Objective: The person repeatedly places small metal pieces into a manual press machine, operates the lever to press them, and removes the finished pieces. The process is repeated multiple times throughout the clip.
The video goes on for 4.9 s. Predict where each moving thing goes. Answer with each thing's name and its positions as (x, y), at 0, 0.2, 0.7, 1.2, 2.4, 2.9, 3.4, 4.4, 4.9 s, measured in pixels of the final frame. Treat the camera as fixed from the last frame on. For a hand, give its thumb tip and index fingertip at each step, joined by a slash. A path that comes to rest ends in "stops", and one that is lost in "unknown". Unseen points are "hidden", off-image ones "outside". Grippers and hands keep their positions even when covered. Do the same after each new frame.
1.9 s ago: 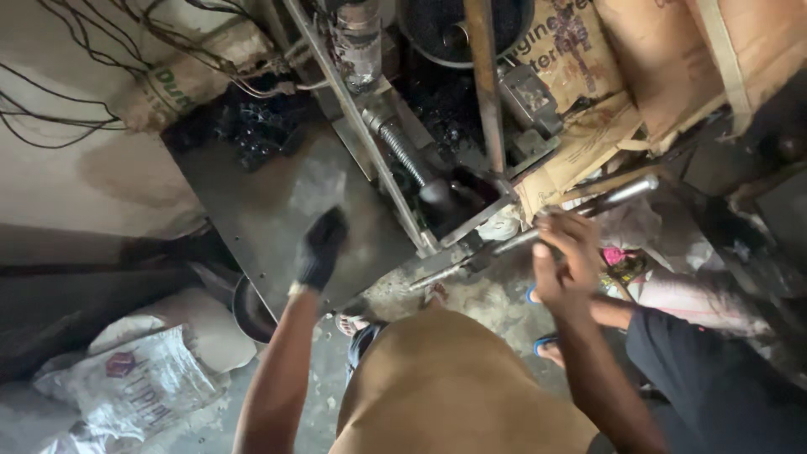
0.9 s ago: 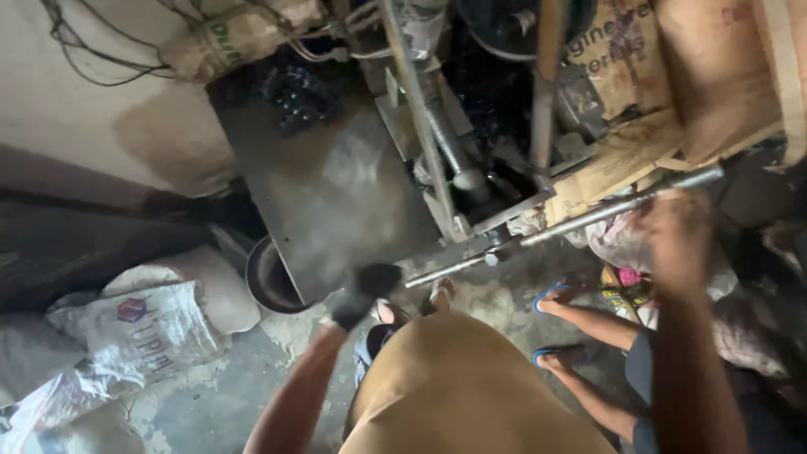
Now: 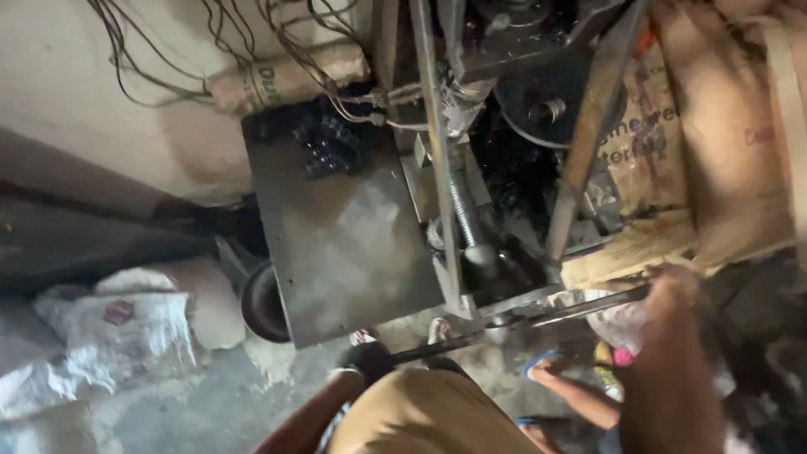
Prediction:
long steel crank bar: (504, 328) (504, 328) (488, 321) (476, 320) (488, 327) (491, 327) stops
left hand: (391, 369)/(380, 368) (385, 371)/(375, 369) (415, 354)/(404, 354) (413, 348)/(410, 349) (436, 353)/(422, 356) (439, 350)/(423, 356) (439, 351)/(423, 357) (440, 352)/(424, 353) (437, 344)/(425, 349)
right hand: (673, 264)/(667, 259) (663, 258)/(649, 257) (638, 255)/(623, 249) (627, 207)/(628, 195) (585, 170)/(583, 165) (585, 170)/(585, 165) (585, 167)/(583, 160) (599, 166)/(594, 161) (631, 156)/(622, 143)

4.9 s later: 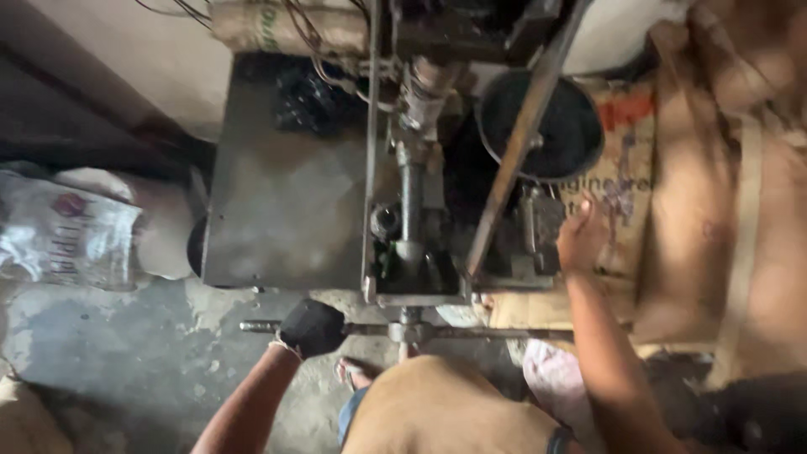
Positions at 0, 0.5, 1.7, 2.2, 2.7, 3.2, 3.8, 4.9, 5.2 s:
long steel crank bar: (410, 332) (402, 301) (425, 327) (432, 332) (428, 310) (428, 318) (436, 342) (419, 327) (405, 336)
left hand: (345, 329)/(333, 331) (338, 323)/(324, 320) (312, 331)/(301, 328) (314, 334)/(303, 326) (304, 320)/(296, 315) (301, 321)/(289, 317) (330, 327)/(331, 316) (260, 283)/(271, 274) (276, 258)/(285, 252)
right hand: (584, 203)/(582, 192) (552, 246)/(564, 245) (512, 164)/(512, 160) (473, 137)/(476, 130) unknown

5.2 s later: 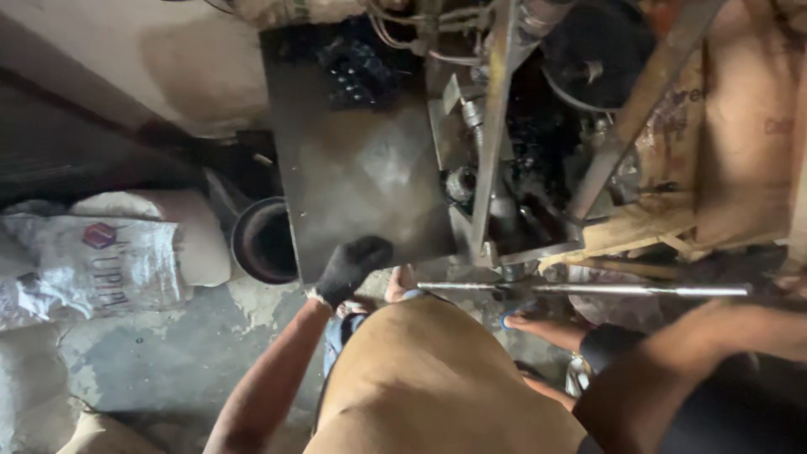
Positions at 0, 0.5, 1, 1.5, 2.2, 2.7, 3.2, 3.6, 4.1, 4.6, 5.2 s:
metal mould half with round cores: hidden hidden (453, 100) (381, 219) (409, 217) (403, 224) (378, 223) (375, 215) (380, 223) (380, 223) (367, 237)
plain metal mould half: hidden hidden (438, 103) (367, 218) (396, 217) (364, 229) (336, 241) (327, 245) (338, 238) (342, 240) (330, 242)
moulded cluster of dark plastic rings: hidden hidden hidden hidden hidden hidden (378, 223) (369, 215) (379, 192) (371, 67) (371, 67)
left hand: (388, 255)/(390, 247) (474, 102)/(450, 82) (440, 112)/(414, 94) (374, 249)/(346, 204) (411, 243)/(392, 175) (402, 245)/(408, 184) (350, 269)/(319, 208) (341, 273)/(315, 209) (351, 276)/(306, 213) (352, 278)/(313, 217) (340, 277)/(313, 218)
right hand: (774, 253)/(768, 248) (517, 89)/(523, 102) (535, 88)/(529, 87) (524, 230)/(527, 223) (520, 223)/(523, 220) (522, 219)/(525, 215) (409, 242)/(410, 237) (348, 237)/(353, 233) (420, 196)/(413, 194) (403, 190)/(396, 169) (393, 260)/(358, 215)

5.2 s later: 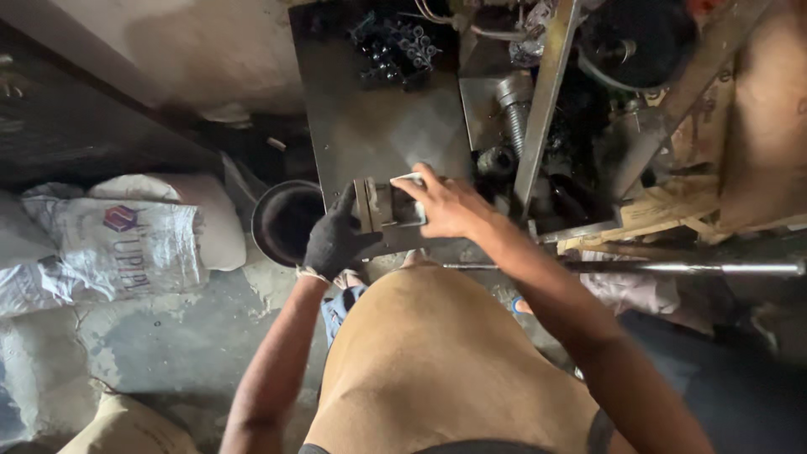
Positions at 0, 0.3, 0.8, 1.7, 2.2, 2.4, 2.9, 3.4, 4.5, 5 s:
long steel crank bar: (557, 266) (557, 266) (557, 266) (557, 266) (557, 266) (557, 266) (575, 246) (501, 268) (540, 271) (517, 265)
metal mould half with round cores: (407, 201) (403, 197) (419, 171) hidden hidden hidden hidden hidden hidden hidden
plain metal mould half: (371, 206) (376, 195) (406, 166) hidden hidden hidden hidden hidden hidden hidden
left hand: (381, 240)/(354, 182) (379, 227)/(366, 168) (424, 185)/(398, 159) (480, 89)/(465, 68) (502, 84)/(487, 83) (497, 85)/(485, 83) (435, 165)/(437, 147) (375, 217)/(374, 202) (461, 292)/(449, 279) (420, 280)/(398, 278)
right hand: (431, 225)/(399, 179) (405, 221)/(393, 171) (555, 205)/(563, 187) (565, 189)/(568, 178) (576, 184)/(579, 175) (575, 185)/(578, 175) (653, 250)/(663, 240) (524, 264)/(528, 263) (756, 219)/(766, 212) (690, 214)/(677, 209)

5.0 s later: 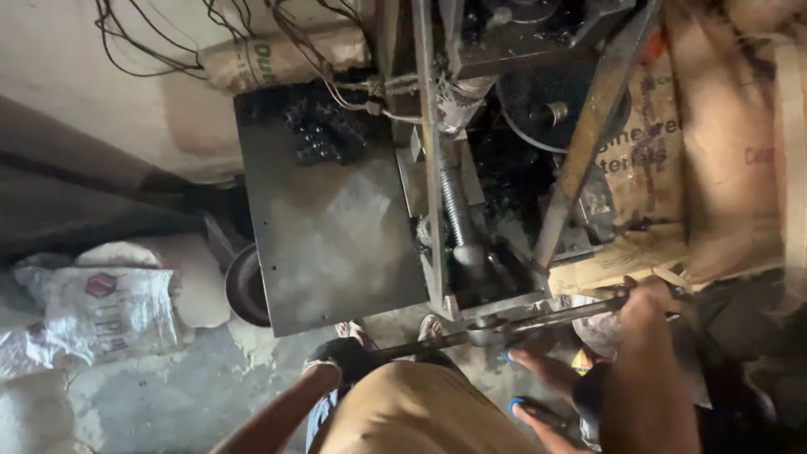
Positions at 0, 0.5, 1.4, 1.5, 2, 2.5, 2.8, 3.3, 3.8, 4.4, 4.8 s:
long steel crank bar: (489, 333) (504, 325) (472, 319) (472, 320) (477, 321) (476, 320) (479, 321) (481, 320) stops
left hand: (382, 360)/(364, 358) (423, 354)/(411, 354) (422, 349)/(419, 349) (423, 352)/(420, 350) (437, 350)/(426, 350) (437, 351)/(425, 351) (438, 349)/(427, 351) stops
right hand: (656, 270)/(643, 266) (663, 265)/(652, 261) (597, 192)/(594, 184) (600, 180)/(596, 175) (598, 175)/(594, 172) (599, 174)/(597, 172) (597, 173)/(595, 168) (599, 173)/(595, 167) (603, 173)/(598, 168) (618, 175)/(607, 170) (650, 171)/(641, 156)

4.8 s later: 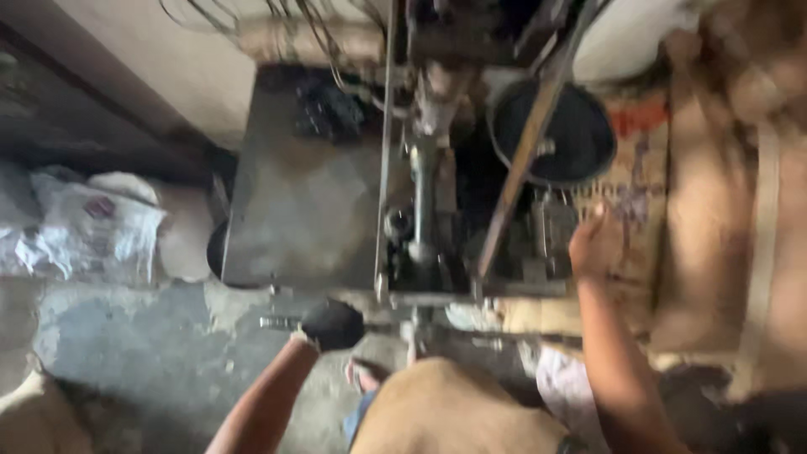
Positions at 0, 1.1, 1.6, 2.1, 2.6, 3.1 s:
long steel crank bar: (417, 330) (415, 314) (425, 317) (426, 319) (428, 318) (424, 327)
left hand: (359, 334)/(349, 332) (358, 319)/(346, 315) (352, 316)/(334, 316) (351, 316)/(337, 314) (357, 313)/(339, 313) (356, 320)/(341, 316)
right hand: (597, 207)/(596, 195) (562, 262)/(570, 243) (573, 265)/(572, 253) (580, 268)/(575, 256) (585, 250)/(584, 235) (535, 151)/(535, 133)

